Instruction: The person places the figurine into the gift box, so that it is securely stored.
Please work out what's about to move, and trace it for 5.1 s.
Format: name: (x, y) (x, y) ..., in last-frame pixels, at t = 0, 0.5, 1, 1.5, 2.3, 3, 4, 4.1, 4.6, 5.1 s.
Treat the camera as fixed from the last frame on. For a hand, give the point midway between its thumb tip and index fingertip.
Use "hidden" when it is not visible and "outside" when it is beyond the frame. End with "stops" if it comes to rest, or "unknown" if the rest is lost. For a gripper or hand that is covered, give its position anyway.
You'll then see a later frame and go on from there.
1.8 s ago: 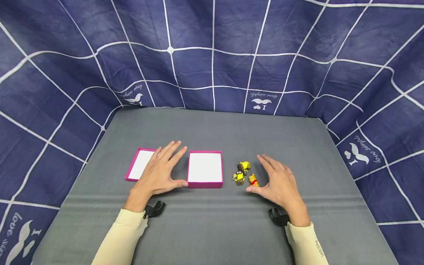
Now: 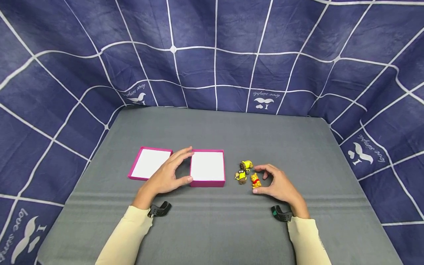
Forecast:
Winnie the Pooh figurine: (256, 180) (256, 180) (256, 181) (257, 182) (257, 180) (261, 175) (244, 162) (242, 162) (231, 160) (222, 160)
right hand: (252, 183) (253, 184) (253, 185) (253, 185) (254, 184) (258, 178) (241, 164) (239, 163) (228, 162) (218, 162)

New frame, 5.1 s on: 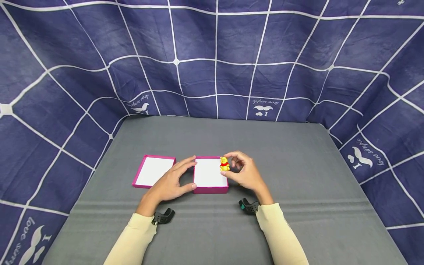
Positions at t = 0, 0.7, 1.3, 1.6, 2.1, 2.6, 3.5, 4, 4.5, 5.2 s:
Winnie the Pooh figurine: (225, 164) (214, 162) (206, 164) (205, 164) (201, 164) (200, 165) (199, 167) stops
right hand: (221, 166) (210, 165) (202, 167) (200, 167) (196, 167) (195, 168) (194, 169) stops

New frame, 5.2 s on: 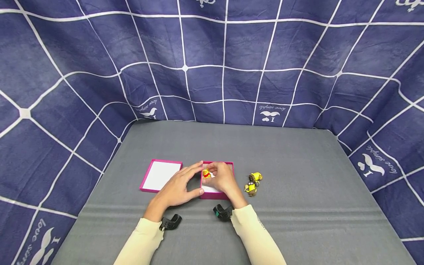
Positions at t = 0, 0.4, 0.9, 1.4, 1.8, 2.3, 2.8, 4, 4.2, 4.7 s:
right hand: (201, 177) (202, 174) (206, 171) (209, 169) (213, 165) (220, 165) (231, 170) (248, 185) (248, 186) (249, 189)

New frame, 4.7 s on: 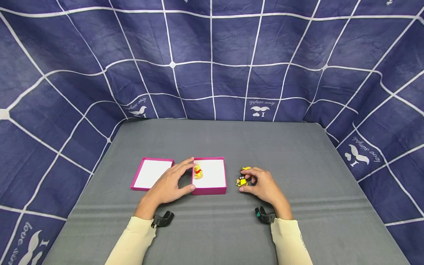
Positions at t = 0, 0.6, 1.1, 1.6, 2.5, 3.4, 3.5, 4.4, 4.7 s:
yellow SpongeBob figurine: (242, 182) (242, 182) (243, 182) (243, 183) (240, 184) (243, 180) (243, 180) (243, 173) (242, 170)
yellow toy truck with black wheels: (246, 170) (246, 170) (246, 170) (246, 170) (242, 174) (237, 176) stops
right hand: (239, 184) (239, 186) (239, 188) (239, 189) (237, 189) (239, 185) (239, 185) (239, 177) (239, 175)

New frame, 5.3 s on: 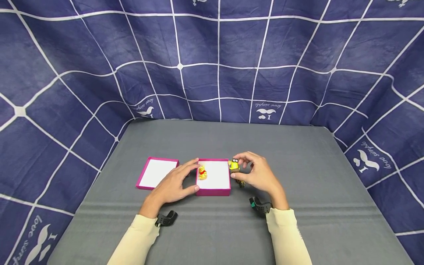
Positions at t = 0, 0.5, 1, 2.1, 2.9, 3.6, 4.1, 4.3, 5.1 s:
yellow SpongeBob figurine: (234, 166) (222, 164) (217, 165) (214, 169) (214, 171) stops
right hand: (231, 169) (219, 167) (214, 168) (211, 172) (210, 174) (210, 176) (209, 176) (209, 176) (209, 171)

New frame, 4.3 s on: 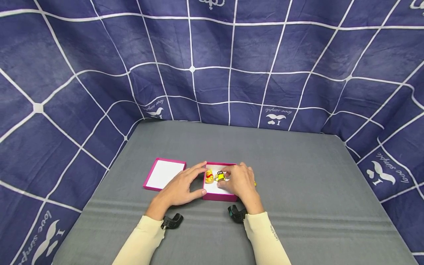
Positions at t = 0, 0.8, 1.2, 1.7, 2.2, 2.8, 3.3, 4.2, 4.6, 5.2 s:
right hand: (217, 179) (218, 175) (216, 172) (216, 170) (229, 161) (243, 161) (250, 167) (254, 176) (253, 178) (249, 183)

